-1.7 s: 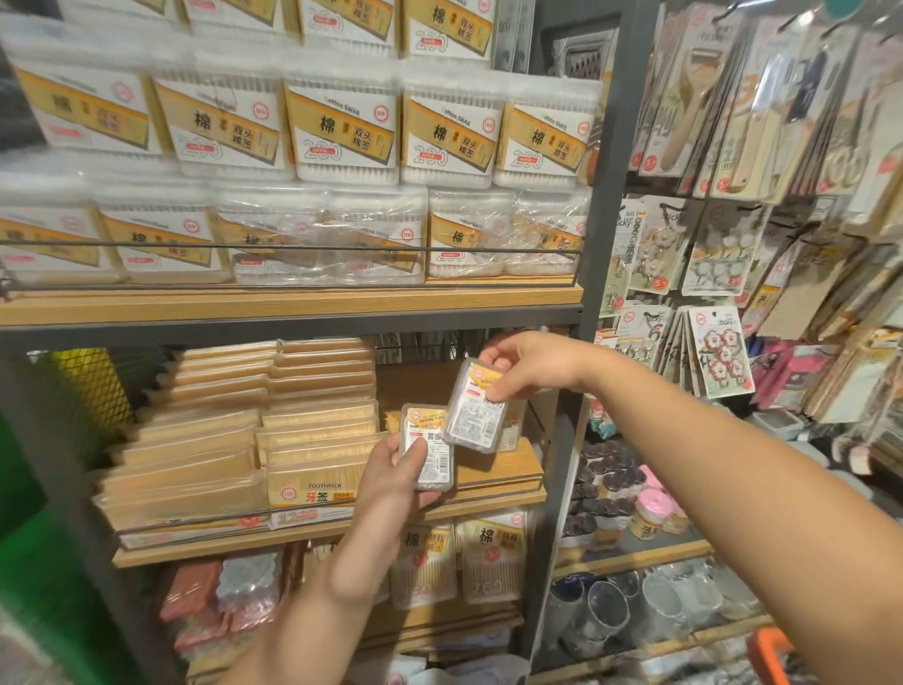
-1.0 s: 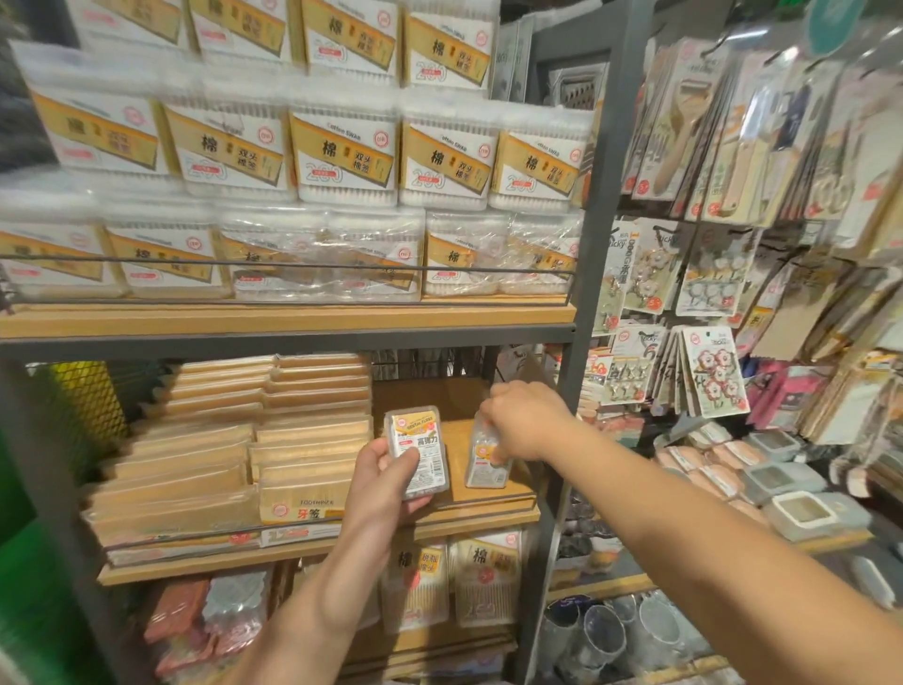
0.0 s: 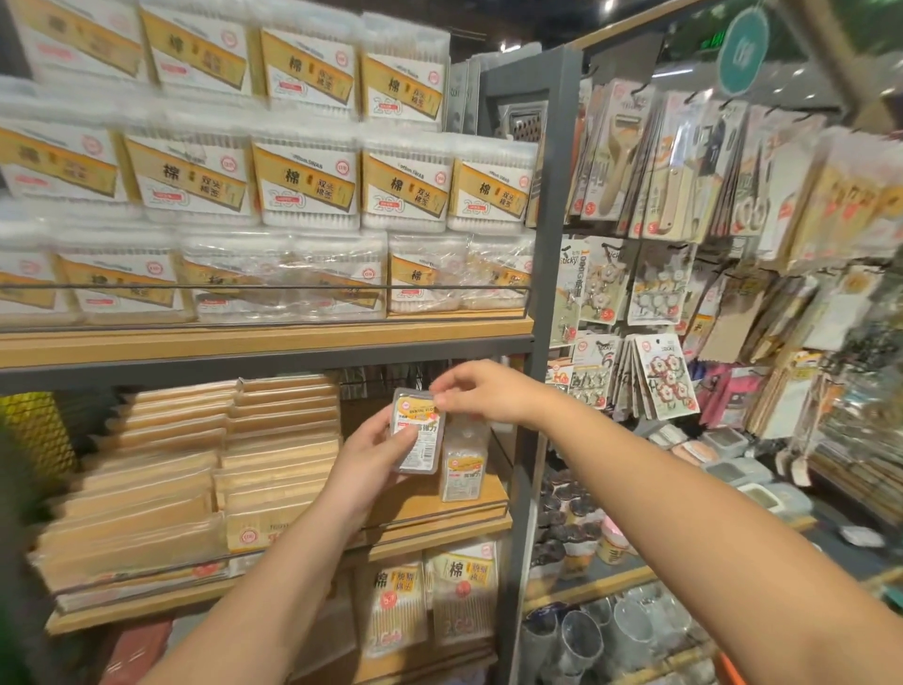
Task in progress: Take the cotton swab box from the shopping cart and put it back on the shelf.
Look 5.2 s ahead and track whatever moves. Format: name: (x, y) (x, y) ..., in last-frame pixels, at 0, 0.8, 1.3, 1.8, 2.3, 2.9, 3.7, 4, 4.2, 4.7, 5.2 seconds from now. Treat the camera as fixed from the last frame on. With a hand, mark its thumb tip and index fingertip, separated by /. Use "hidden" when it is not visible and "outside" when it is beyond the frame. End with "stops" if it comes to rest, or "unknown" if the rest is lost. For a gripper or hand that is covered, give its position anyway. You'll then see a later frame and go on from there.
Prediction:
clear swab box with yellow label: (418, 431) (468, 482) (472, 485) (480, 476) (492, 479) (515, 487) hidden hidden hidden hidden hidden
left hand: (421, 431)/(427, 407) (451, 429)/(477, 438) (449, 407)/(449, 435) (446, 410)/(474, 424) (437, 420)/(453, 438) (566, 520)/(571, 521) outside outside outside outside outside
right hand: (429, 401)/(426, 392) (479, 474)/(480, 447) (457, 515)/(480, 489) (470, 478)/(485, 472) (476, 499)/(494, 478) (661, 615)/(645, 605) outside outside outside outside outside

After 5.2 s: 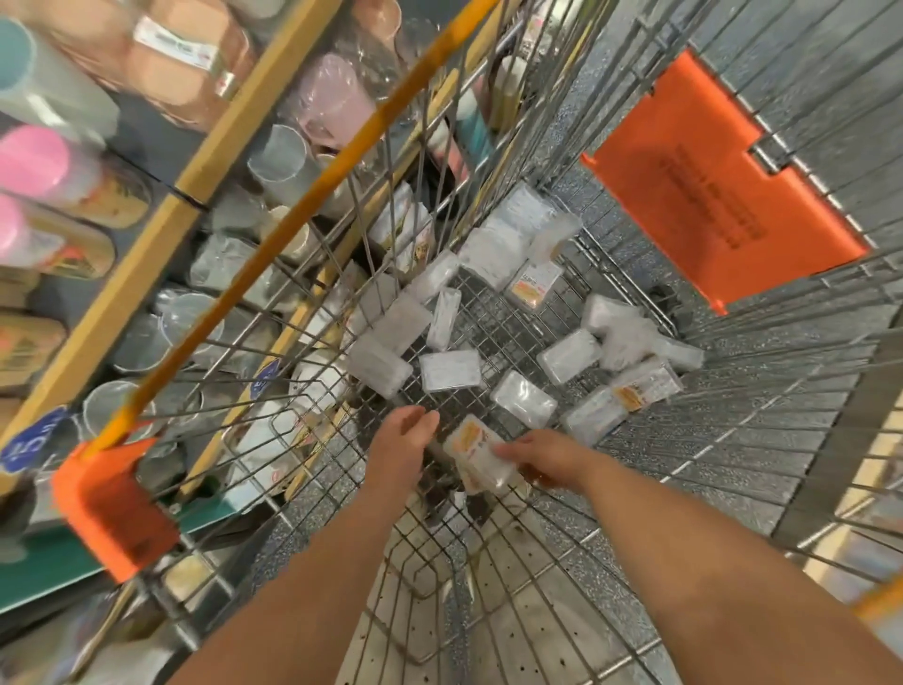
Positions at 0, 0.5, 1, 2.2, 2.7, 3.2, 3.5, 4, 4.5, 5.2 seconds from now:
clear swab box with yellow label: (480, 452) (406, 442) (405, 429) (411, 439) (415, 427) (200, 642) outside hidden hidden hidden
clear swab box with yellow label: (504, 456) (474, 459) (475, 438) (427, 428) (434, 422) (396, 573) outside hidden hidden hidden
clear swab box with yellow label: (525, 398) (525, 398) (525, 398) (525, 388) (511, 374) (505, 546) outside hidden hidden hidden
left hand: (439, 410)/(432, 415) (410, 418)/(386, 410) (404, 402)/(397, 401) (424, 401)/(384, 402) (441, 395)/(396, 382) (401, 551)/(372, 435) outside unknown
right hand: (490, 450)/(500, 470) (468, 426)/(482, 418) (472, 403)/(482, 406) (497, 407)/(535, 371) (516, 365)/(502, 366) (535, 601)/(518, 481) outside unknown

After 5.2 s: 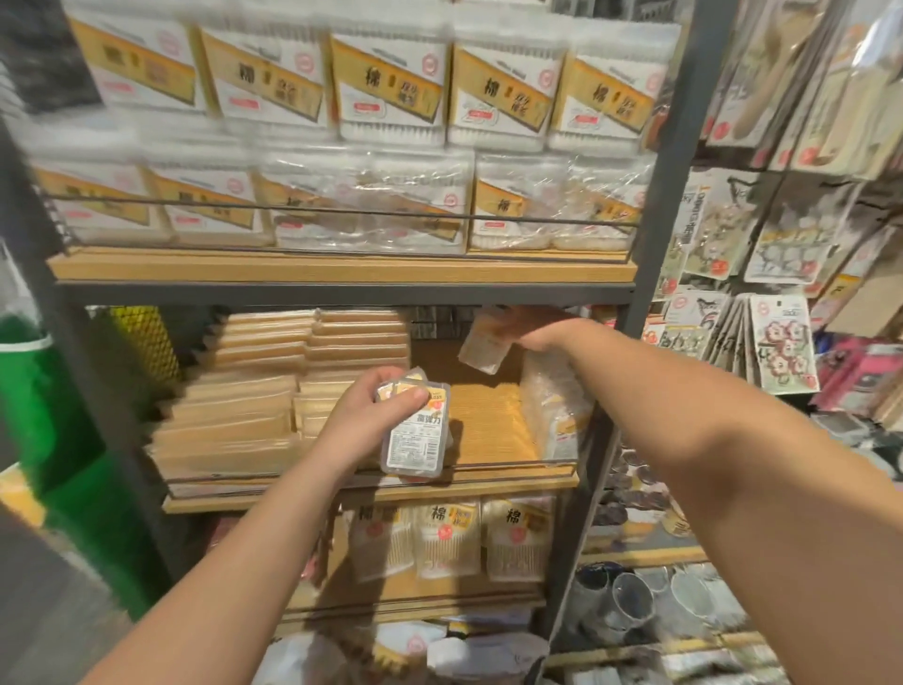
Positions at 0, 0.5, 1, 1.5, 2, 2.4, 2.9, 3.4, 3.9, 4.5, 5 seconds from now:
clear swab box with yellow label: (394, 403) (403, 397) (402, 396) (401, 406) (398, 400) (420, 421) (407, 439) (407, 429) (406, 430) (401, 431) (412, 417)
clear swab box with yellow label: (418, 429) (424, 435) (423, 434) (425, 448) (430, 412) (465, 402) (487, 389) (479, 353) (501, 353) (516, 350) hidden
clear swab box with yellow label: (487, 342) (496, 356) (519, 365) (528, 361) hidden hidden hidden hidden hidden hidden hidden
left hand: (426, 391)/(411, 375) (430, 401)/(414, 375) (432, 400)/(415, 375) (433, 407)/(411, 385) (418, 361)/(410, 365) (397, 353)/(412, 371) (387, 375)/(398, 394) (384, 370)/(392, 381) (380, 376)/(390, 386) (379, 375)/(390, 386) (406, 375)/(377, 361)
right hand: (484, 329)/(489, 315) (501, 353)/(488, 335) (499, 352)/(507, 355) (490, 331)/(507, 328) (424, 419)/(409, 351) (459, 393)/(443, 373) (475, 384)/(477, 359) (476, 347)/(461, 326) (485, 333)/(492, 334) (484, 324)/(510, 349) (416, 432)/(396, 379)

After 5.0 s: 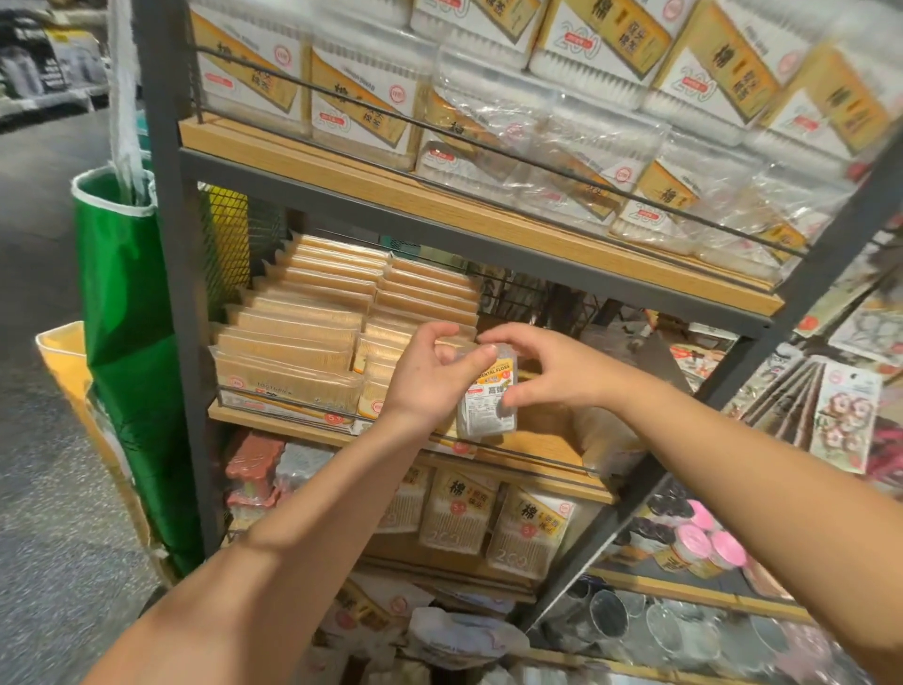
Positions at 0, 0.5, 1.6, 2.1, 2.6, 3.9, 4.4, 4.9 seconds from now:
clear swab box with yellow label: (487, 391) (545, 338) (558, 343) (565, 346) (565, 346) hidden hidden hidden
left hand: (493, 347)/(458, 324) (492, 328)/(466, 313) (516, 352)/(497, 337) (546, 354)/(534, 343) outside outside outside outside
right hand: (491, 408)/(475, 347) (535, 339)/(549, 304) (561, 358)/(555, 300) (583, 354)/(598, 309) outside outside outside outside

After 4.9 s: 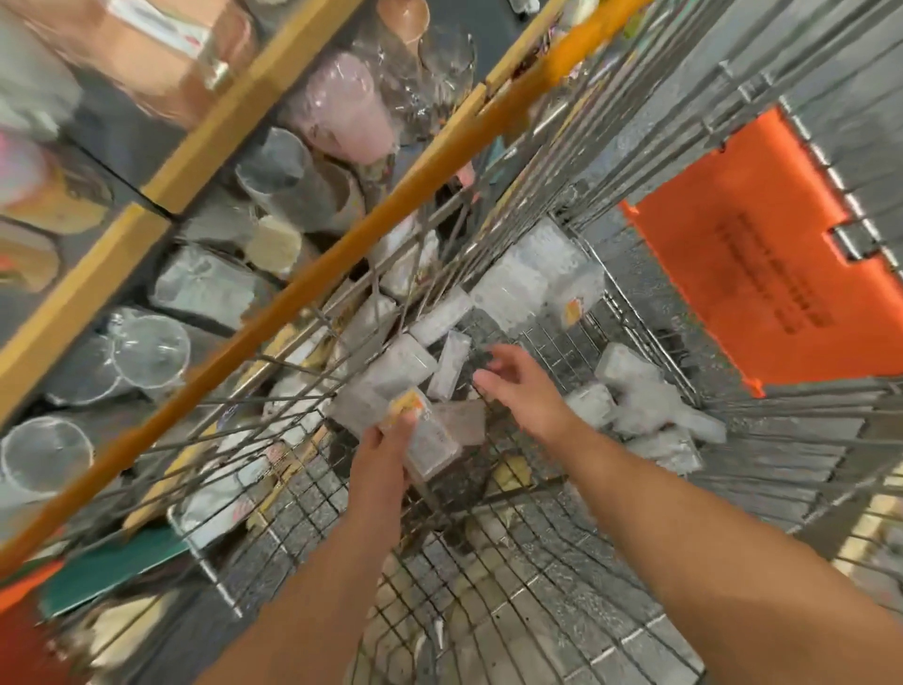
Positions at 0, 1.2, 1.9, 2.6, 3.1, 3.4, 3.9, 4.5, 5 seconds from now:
clear swab box with yellow label: (423, 432) (430, 473) (431, 534) (387, 491) (392, 490) (407, 483) (421, 478) (428, 460) (425, 458)
clear swab box with yellow label: (450, 366) (487, 456) (438, 489) (412, 487) (418, 480) (435, 481) (439, 475) (443, 460) (441, 458)
clear swab box with yellow label: (459, 421) (459, 421) (459, 421) (485, 425) (482, 461) (497, 509) (475, 494) (470, 477) (465, 474)
left hand: (418, 403)/(406, 404) (411, 412)/(437, 437) (442, 504)/(439, 485) (416, 499)/(391, 466) (422, 484)/(388, 452) (438, 488)/(400, 445) (448, 465)/(418, 442) (471, 474)/(443, 438) (465, 473)/(444, 439)
right hand: (470, 374)/(477, 357) (484, 442)/(479, 440) (502, 375)/(484, 412) (502, 407)/(483, 416) (499, 408)/(481, 462) (479, 444)/(493, 481) (458, 389)/(464, 438) (491, 373)/(476, 430) (530, 417)/(571, 383)

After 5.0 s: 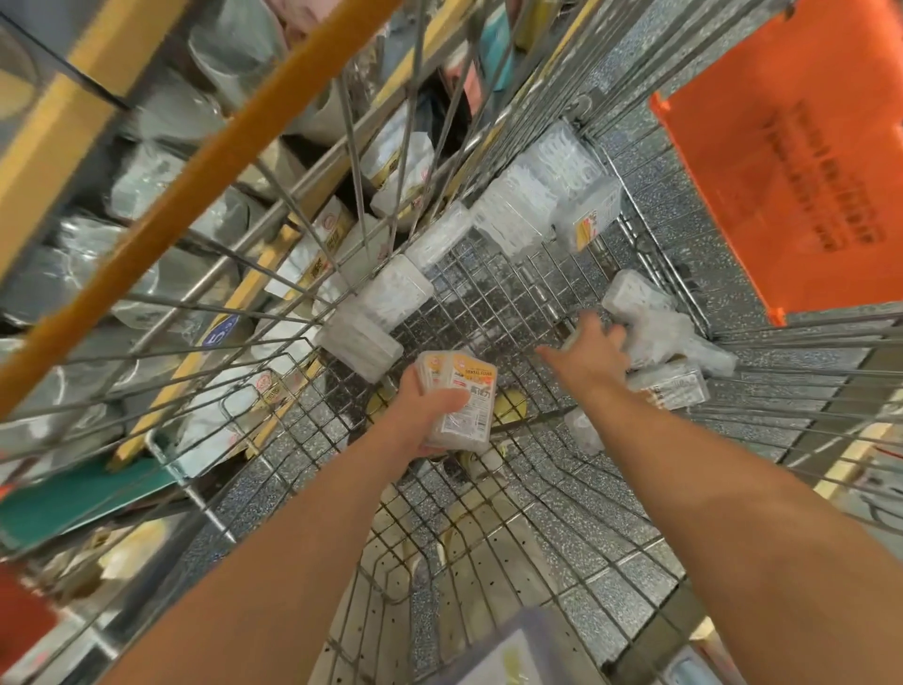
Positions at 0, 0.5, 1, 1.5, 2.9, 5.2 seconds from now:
clear swab box with yellow label: (464, 403) (496, 434) hidden hidden hidden hidden
clear swab box with yellow label: (586, 339) (735, 405) hidden hidden hidden hidden
left hand: (464, 403)/(442, 370) (506, 437)/(466, 349) unknown
right hand: (532, 348)/(577, 313) (727, 384)/(606, 288) unknown

